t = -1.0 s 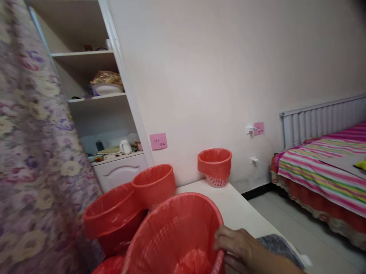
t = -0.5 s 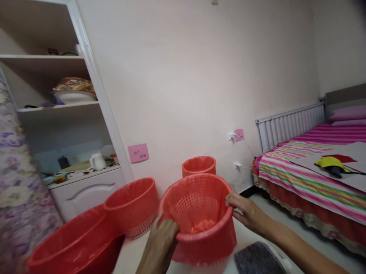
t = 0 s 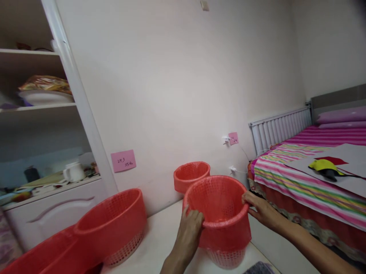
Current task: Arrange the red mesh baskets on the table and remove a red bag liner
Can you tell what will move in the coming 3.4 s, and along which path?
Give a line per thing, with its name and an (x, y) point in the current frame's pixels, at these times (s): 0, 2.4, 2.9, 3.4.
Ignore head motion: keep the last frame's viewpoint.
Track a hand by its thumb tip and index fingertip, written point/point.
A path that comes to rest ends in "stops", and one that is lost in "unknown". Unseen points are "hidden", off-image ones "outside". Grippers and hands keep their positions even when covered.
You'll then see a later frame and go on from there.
white mesh basket: (116, 230) (115, 235) (108, 246) outside
red plastic bag liner: (113, 221) (113, 226) (106, 234) outside
left hand: (202, 220)/(203, 228) (112, 238)/(117, 219) (112, 246)/(113, 248) outside

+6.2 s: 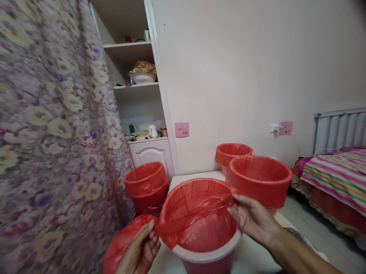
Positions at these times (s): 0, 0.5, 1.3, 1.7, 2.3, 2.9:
red plastic bag liner: (198, 215) (198, 209) (193, 204) (192, 204) (193, 198) (198, 203)
right hand: (232, 197)/(231, 195) (232, 168)/(235, 168) (219, 174)/(224, 179) (223, 167)/(227, 178) (225, 160)/(225, 161) (222, 180)/(221, 174)

